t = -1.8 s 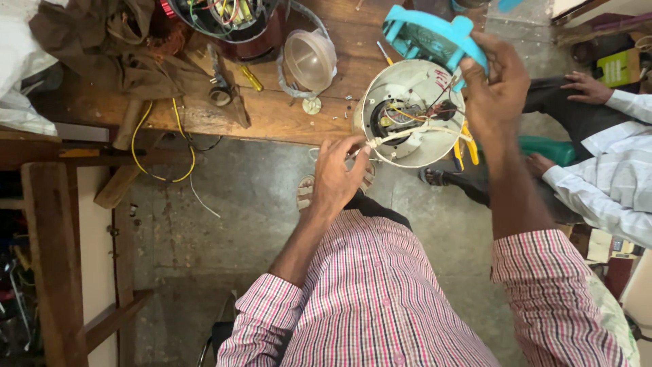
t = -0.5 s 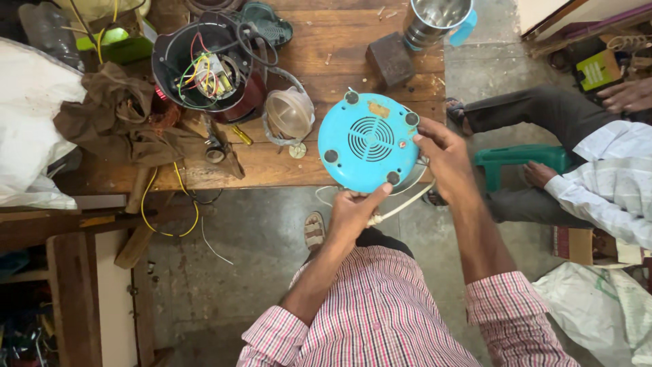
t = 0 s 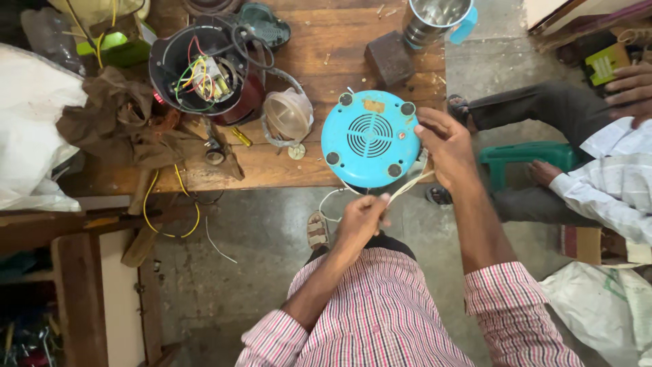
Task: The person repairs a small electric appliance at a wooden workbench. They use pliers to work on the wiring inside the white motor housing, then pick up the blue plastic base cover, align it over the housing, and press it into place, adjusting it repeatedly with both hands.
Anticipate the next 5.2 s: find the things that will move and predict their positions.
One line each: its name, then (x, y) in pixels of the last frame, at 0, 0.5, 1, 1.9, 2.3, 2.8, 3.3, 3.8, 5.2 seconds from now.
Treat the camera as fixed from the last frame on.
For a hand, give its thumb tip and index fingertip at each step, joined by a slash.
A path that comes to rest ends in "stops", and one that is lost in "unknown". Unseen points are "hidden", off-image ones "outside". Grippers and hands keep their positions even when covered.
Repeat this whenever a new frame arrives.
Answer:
blue plastic base cover: (371, 139) (349, 124) (340, 99) (379, 139) (368, 138) (365, 142) (364, 141) (364, 140) (356, 146)
white power cord: (403, 188) (353, 190) (344, 186) (348, 210) (332, 204) (351, 200) (358, 202) (379, 211) (376, 197)
left hand: (385, 196)/(387, 211) (327, 169)/(296, 154) (320, 190)/(298, 172) (342, 174)/(329, 156) (338, 164)/(319, 133) (335, 162)/(315, 138) (330, 158)/(308, 136) (329, 160)/(310, 138) (327, 124)/(317, 104)
right hand: (414, 126)/(415, 107) (394, 103)/(385, 95) (388, 79)/(380, 70) (380, 190)/(398, 175) (358, 198)/(362, 184) (378, 201)/(382, 196) (330, 206)/(346, 198) (377, 230)/(376, 219) (380, 199)/(377, 194)

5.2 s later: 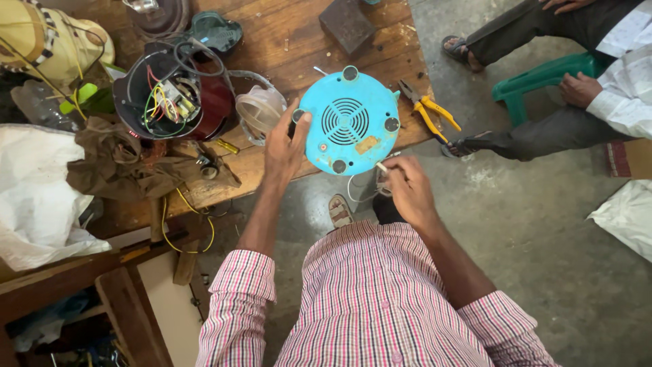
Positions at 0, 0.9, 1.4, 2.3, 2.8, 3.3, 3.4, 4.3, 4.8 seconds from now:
blue plastic base cover: (347, 122) (353, 124) (350, 127) (302, 175) (320, 179) (342, 138) (346, 131) (370, 106) (365, 114)
white power cord: (382, 168) (389, 168) (381, 171) (343, 222) (413, 207) (391, 194) (395, 193) (400, 176) (422, 95)
left hand: (311, 110)/(298, 92) (345, 114)/(317, 77) (340, 99)/(311, 69) (261, 153)/(285, 148) (271, 161)/(295, 159) (291, 129)/(314, 125) (295, 122)/(318, 119) (312, 98)/(337, 100) (308, 108)/(330, 106)
right hand: (387, 169)/(384, 165) (386, 174)/(392, 160) (383, 170)/(382, 162) (360, 250)/(347, 204) (403, 212)/(395, 199) (395, 181)/(379, 172) (392, 177)/(377, 172) (374, 165)/(354, 164) (423, 181)/(418, 150)

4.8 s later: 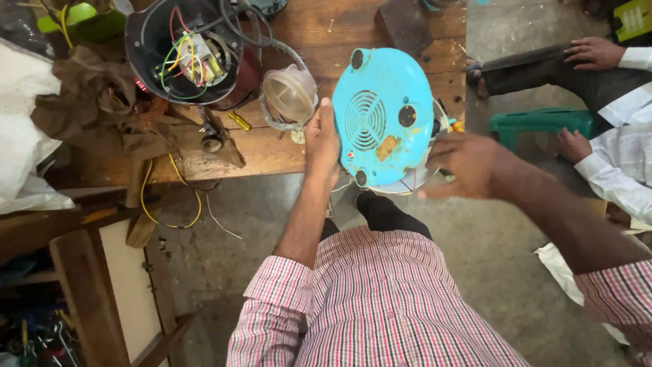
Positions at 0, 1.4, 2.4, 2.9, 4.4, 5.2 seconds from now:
blue plastic base cover: (383, 117) (401, 128) (351, 125) (336, 129) (281, 144) (311, 162)
white power cord: (443, 114) (405, 207) (386, 175) (365, 195) (350, 166) (408, 140)
left hand: (326, 96)/(349, 100) (336, 103)/(349, 121) (296, 88)/(309, 107) (304, 96)/(297, 89) (256, 100)/(282, 106) (279, 113)/(296, 106)
right hand: (423, 198)/(424, 166) (427, 203)/(417, 193) (401, 182)/(403, 159) (370, 200)/(380, 170) (363, 191)/(362, 194) (346, 110)/(332, 107)

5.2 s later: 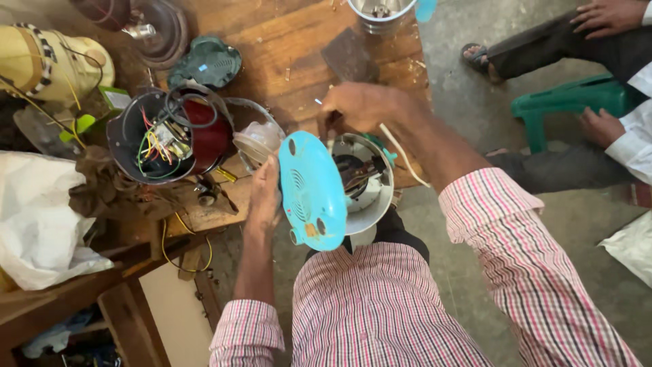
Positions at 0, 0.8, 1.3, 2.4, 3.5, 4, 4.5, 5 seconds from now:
blue plastic base cover: (312, 191) (334, 182) (339, 169) (345, 181) (352, 179) (357, 171) (363, 160) (370, 156)
white motor housing: (361, 183) (361, 183) (361, 183) (361, 183) hidden (345, 183) (342, 185) hidden
white power cord: (401, 155) (385, 159) (380, 211) (375, 232) (376, 233) (367, 236) (367, 236) (372, 229)
left hand: (272, 153)/(291, 140) (288, 163)/(289, 154) (286, 157)/(298, 152) (311, 159)/(308, 145) (342, 182)/(302, 142) (323, 168)/(308, 144) (346, 159)/(322, 130) (352, 157)/(320, 125)
right hand: (334, 137)/(321, 137) (340, 130)/(337, 121) (387, 212)/(385, 199) (382, 237)/(389, 230) (399, 221)/(413, 207) (405, 178)/(415, 150) (408, 162)/(420, 135) (382, 224)/(393, 217)

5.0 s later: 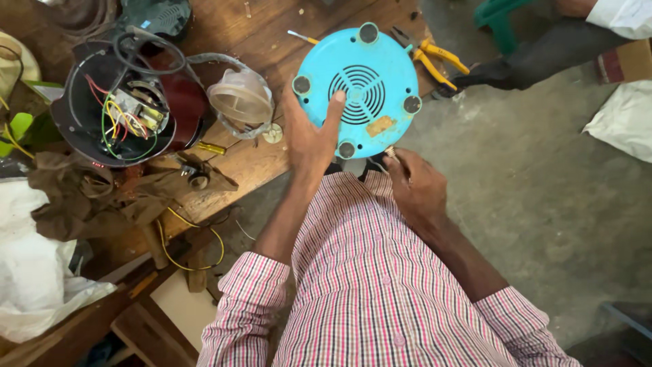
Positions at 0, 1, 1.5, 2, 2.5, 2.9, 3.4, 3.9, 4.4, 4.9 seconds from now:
blue plastic base cover: (357, 94) (356, 71) (356, 78) (349, 91) (349, 101) (344, 123) (336, 168) (338, 170) (336, 168) (337, 158)
left hand: (339, 98)/(293, 77) (344, 56)/(306, 31) (345, 68)/(276, 36) (388, 122)/(349, 65) (339, 93)/(291, 79) (317, 96)/(297, 80) (301, 143)/(285, 119) (301, 145)/(284, 125) (301, 140)/(282, 119) (308, 125)/(300, 94)
right hand: (388, 161)/(396, 152) (385, 125)/(378, 127) (382, 139)/(387, 135) (394, 137)/(401, 130) (389, 109)/(404, 69) (387, 142)/(404, 110) (379, 199)/(402, 168) (383, 201)/(404, 172) (378, 200)/(401, 176) (372, 187)/(396, 156)

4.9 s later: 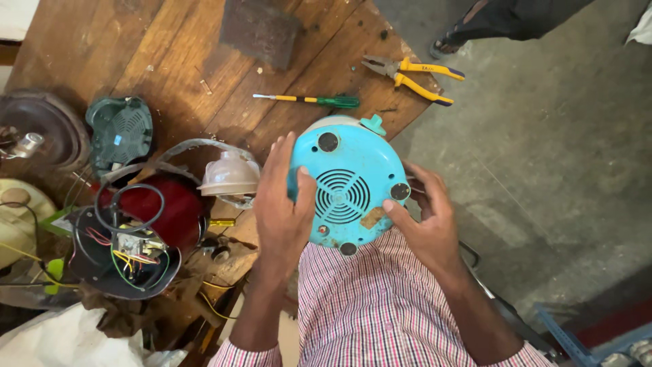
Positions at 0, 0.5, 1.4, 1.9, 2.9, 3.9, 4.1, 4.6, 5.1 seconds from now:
blue plastic base cover: (344, 188) (350, 189) (393, 199) (339, 198) (266, 203) (309, 182) (316, 180) (358, 179) (370, 185)
white motor housing: (344, 121) (341, 124) (363, 136) (336, 131) (316, 157) (345, 129) (348, 123) (341, 114) (342, 124)
left hand: (305, 170)/(288, 136) (332, 174)/(296, 136) (368, 187)/(335, 149) (311, 176)/(279, 150) (200, 171)/(189, 155) (256, 162)/(232, 152) (284, 160)/(239, 149) (337, 164)/(285, 149) (318, 200)/(281, 180)
right hand: (387, 203)/(405, 163) (392, 201)/(409, 161) (440, 213)/(455, 177) (387, 234)/(403, 188) (325, 249)/(325, 200) (360, 204)/(370, 144) (367, 201)/(372, 144) (400, 195)/(406, 137) (465, 186)/(473, 148)

